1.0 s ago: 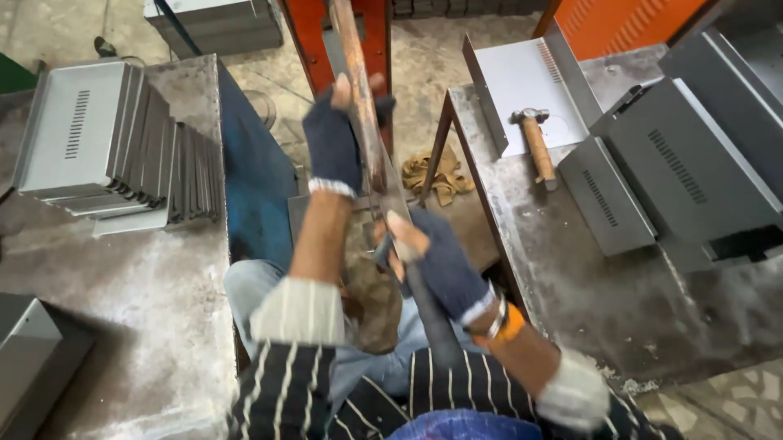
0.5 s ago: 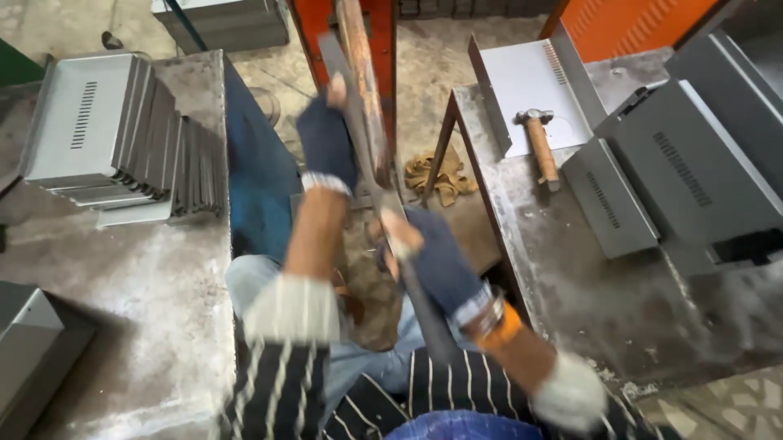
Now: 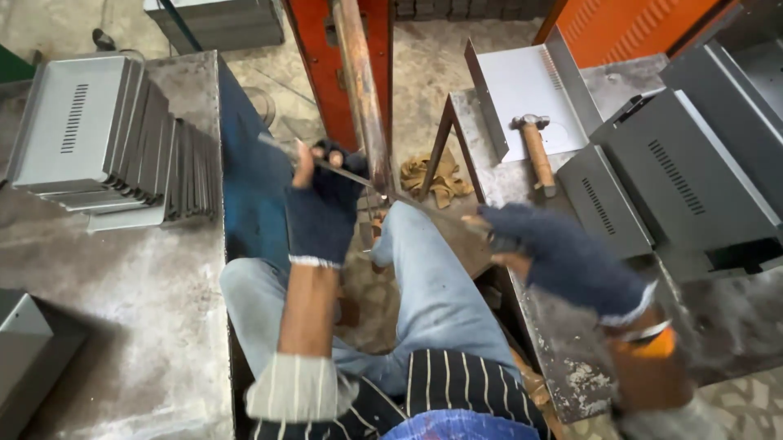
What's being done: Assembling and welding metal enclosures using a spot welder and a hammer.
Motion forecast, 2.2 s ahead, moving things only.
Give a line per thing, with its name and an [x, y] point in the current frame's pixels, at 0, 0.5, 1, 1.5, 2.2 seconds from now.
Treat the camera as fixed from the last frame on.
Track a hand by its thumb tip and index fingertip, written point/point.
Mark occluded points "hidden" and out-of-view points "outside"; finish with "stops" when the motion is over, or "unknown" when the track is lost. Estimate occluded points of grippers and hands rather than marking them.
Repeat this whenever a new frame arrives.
long flat metal file: [391, 196] [352, 183] [324, 227] [383, 262] [520, 138]
left hand: [299, 148]/[320, 157] [298, 139]/[297, 136] [247, 211]/[242, 189] [329, 214]/[335, 206] [462, 262]/[456, 239]
right hand: [492, 265]/[466, 219] [460, 255]/[443, 217] [440, 229]/[405, 213] [457, 336]/[449, 282] [532, 191]/[536, 189]

